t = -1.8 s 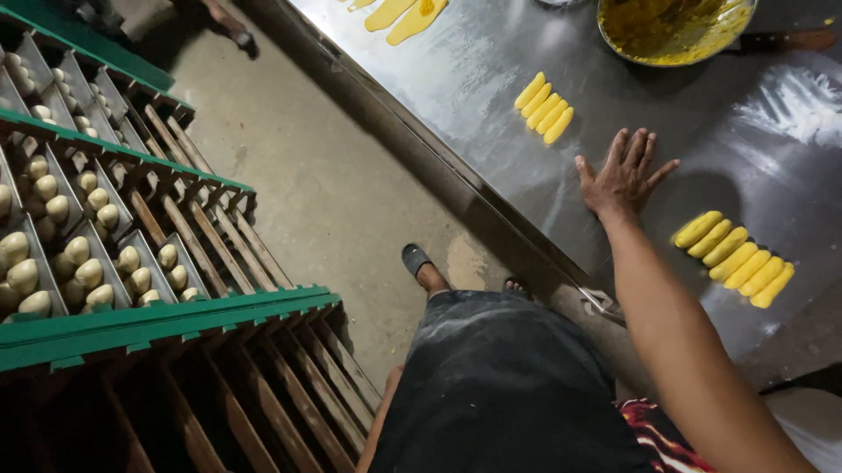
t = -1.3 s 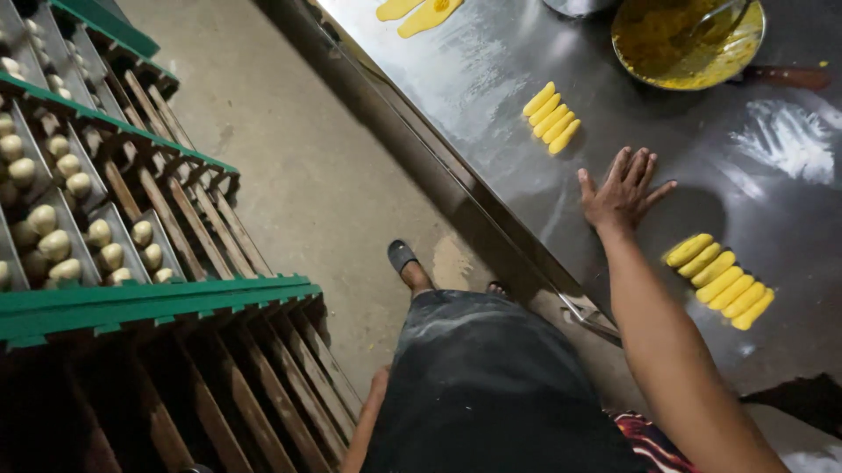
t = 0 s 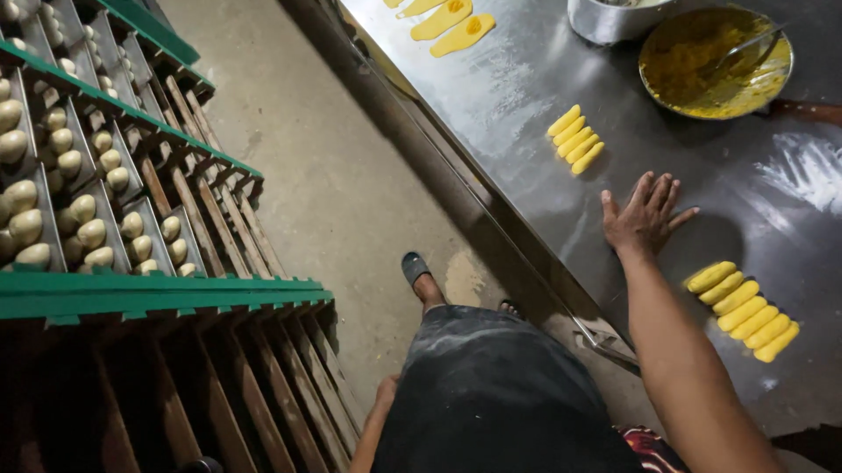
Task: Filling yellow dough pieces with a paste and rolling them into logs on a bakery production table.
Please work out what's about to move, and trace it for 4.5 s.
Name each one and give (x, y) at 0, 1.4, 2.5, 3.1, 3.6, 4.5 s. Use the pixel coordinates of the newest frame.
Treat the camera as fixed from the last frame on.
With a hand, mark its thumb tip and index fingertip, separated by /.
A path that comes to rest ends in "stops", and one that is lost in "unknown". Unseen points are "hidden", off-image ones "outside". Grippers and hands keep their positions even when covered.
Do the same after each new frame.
left hand: (414, 379)/(414, 375) (415, 377)/(420, 380) (415, 373)/(412, 369) (409, 393)/(421, 384) (426, 382)/(433, 378) (418, 368)/(421, 372)

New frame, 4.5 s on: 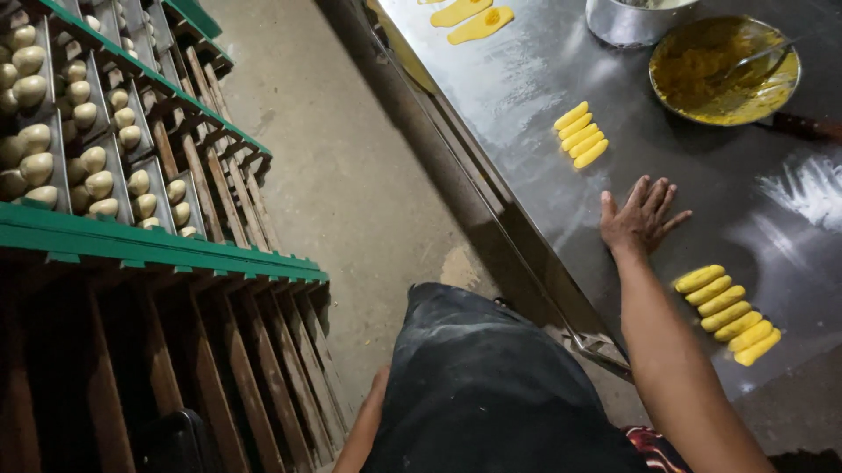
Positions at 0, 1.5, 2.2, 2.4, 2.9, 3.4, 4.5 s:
left hand: (402, 360)/(405, 365) (421, 362)/(424, 371) (409, 385)/(424, 390) (395, 361)/(414, 365) (420, 360)/(424, 366) (420, 376)/(418, 380) (433, 389)/(432, 393)
right hand: (605, 194)/(650, 174) (615, 186)/(658, 164) (618, 190)/(661, 170) (619, 191)/(663, 171) (624, 193)/(670, 172) (616, 203)/(657, 182) (619, 207)/(657, 187)

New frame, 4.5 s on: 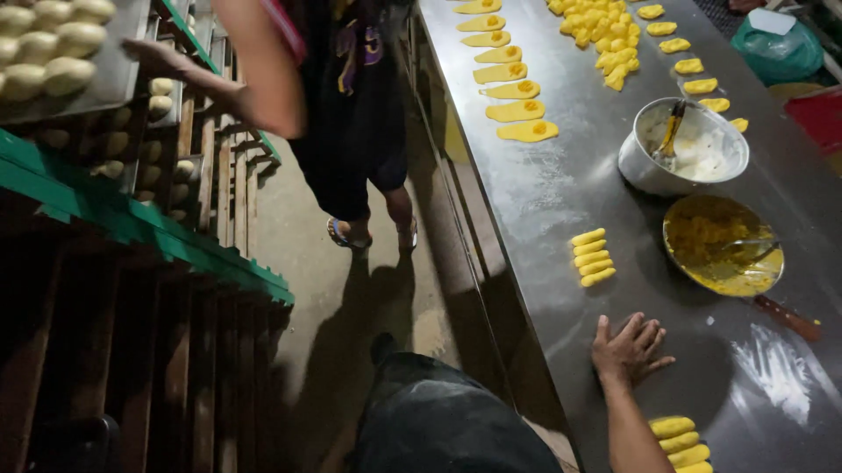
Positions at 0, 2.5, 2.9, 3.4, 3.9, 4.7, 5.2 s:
yellow filled dough piece: (528, 130) (528, 130) (528, 130) (528, 130) (528, 130) (662, 232) (641, 226)
left hand: (377, 443)/(375, 446) (370, 321)/(367, 325) (421, 284)/(422, 283) (500, 280)/(509, 273) (586, 217)/(593, 217) (625, 252)/(633, 254) (606, 239)/(610, 235)
right hand: (603, 317)/(642, 310) (661, 387)/(688, 397) (642, 449)/(668, 469) (651, 427)/(686, 445) (656, 326)/(682, 316) (647, 284)/(649, 273) (627, 265)/(632, 263)

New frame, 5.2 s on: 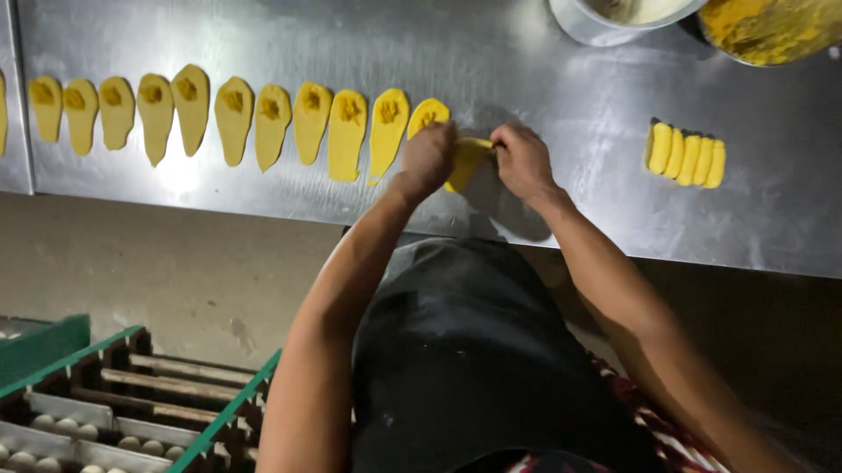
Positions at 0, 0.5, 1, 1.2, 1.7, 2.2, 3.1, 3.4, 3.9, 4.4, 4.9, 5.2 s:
yellow filled dough piece: (468, 158) (479, 143) (487, 174) (484, 179) (492, 186) (491, 185) (476, 177) (633, 141) (738, 158) stops
yellow filled dough piece: (426, 121) (426, 121) (426, 121) (426, 121) (426, 121) (426, 121) (426, 121) (426, 121) (426, 121) (520, 151) (496, 152) (491, 124)
left hand: (457, 143)/(455, 136) (470, 174)/(478, 149) (472, 246)/(481, 222) (440, 261)/(453, 240) (320, 295)/(321, 277) (308, 284)/(311, 270) (315, 259)/(316, 246) (316, 238)/(318, 228) (446, 148)/(452, 135) (495, 128)/(499, 118) (470, 138)/(466, 134) (482, 142)/(479, 137)
right hand: (496, 144)/(496, 138) (496, 166)/(490, 160) (472, 101)/(485, 103) (468, 102)/(488, 108) (486, 114)/(499, 126) (491, 114)/(503, 123) (476, 187)/(496, 155) (629, 165)/(645, 153) (543, 125)/(542, 105) (541, 139)/(536, 130) (519, 142)/(522, 133) (495, 154)/(497, 145)

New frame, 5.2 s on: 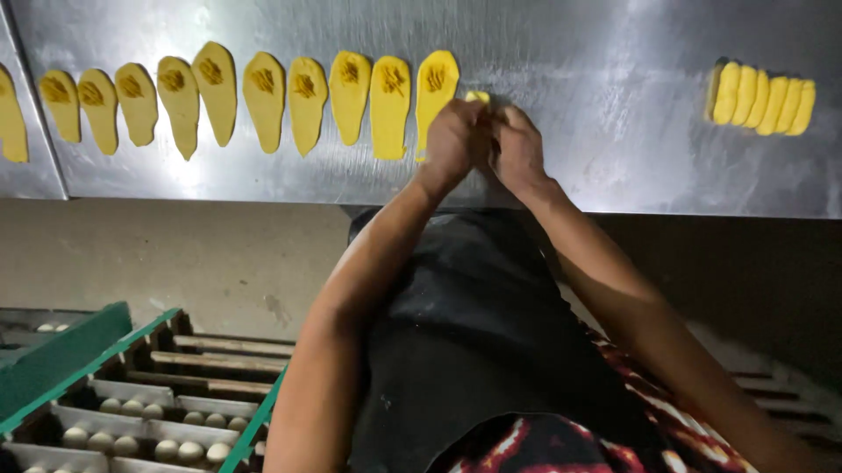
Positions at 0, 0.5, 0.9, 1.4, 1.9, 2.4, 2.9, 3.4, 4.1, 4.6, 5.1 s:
yellow filled dough piece: (478, 102) (500, 151) (517, 159) (511, 172) (514, 173) (530, 121) (583, 121) (631, 117) stops
yellow filled dough piece: (434, 92) (434, 92) (434, 92) (434, 92) (434, 92) (434, 92) (434, 92) (434, 92) (581, 124) (545, 113) (532, 107)
left hand: (478, 121)/(474, 116) (487, 219)/(497, 193) (418, 242)/(423, 221) (350, 256)/(351, 245) (341, 252)/(343, 242) (339, 255)/(341, 246) (369, 204)/(369, 196) (497, 104)/(510, 87) (513, 130)/(514, 120) (507, 163)/(511, 143) (504, 203)/(513, 180)
right hand: (489, 133)/(490, 123) (478, 84)/(479, 80) (496, 80)/(520, 93) (497, 90)/(513, 103) (503, 121)/(537, 90) (533, 76)/(591, 35) (564, 144)/(576, 126) (562, 108)/(552, 75) (562, 127)/(561, 110) (539, 140)/(534, 131) (524, 34)/(537, 36)

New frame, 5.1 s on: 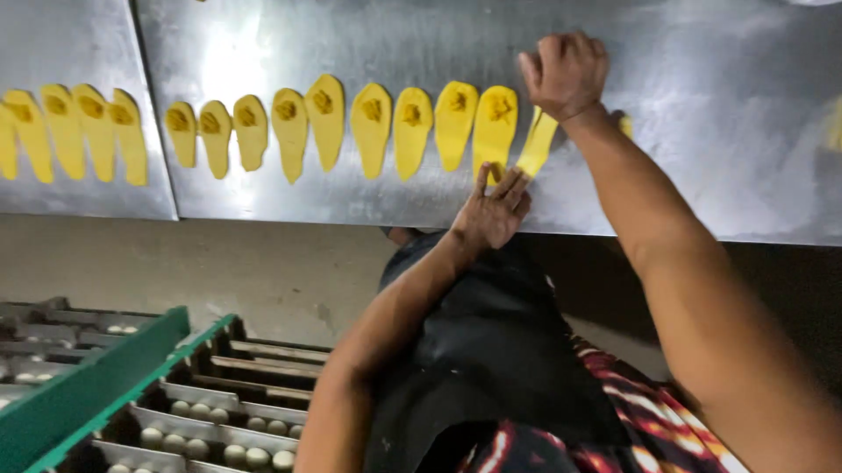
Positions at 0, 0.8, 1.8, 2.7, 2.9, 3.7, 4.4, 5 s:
yellow filled dough piece: (625, 127) (625, 127) (625, 127) (628, 139) (649, 134) (694, 106) (688, 102) (685, 124)
yellow filled dough piece: (537, 142) (550, 166) (561, 180) (608, 132) (622, 129) (658, 104) (663, 107) (666, 126)
yellow filled dough piece: (495, 129) (495, 129) (495, 129) (495, 129) (495, 129) (495, 129) (495, 129) (584, 130)
left hand: (512, 217)/(521, 193) (367, 261)/(364, 246) (363, 256)/(361, 242) (377, 222)/(375, 208) (412, 197)/(409, 179) (496, 151)/(500, 135) (507, 149)/(509, 135) (536, 122)/(538, 117)
right hand: (528, 56)/(541, 58) (542, 71)/(553, 87) (521, 206)/(558, 169) (591, 147)/(622, 135) (612, 142)/(651, 130) (664, 115)/(678, 116) (657, 122)/(680, 108) (593, 125)/(585, 113)

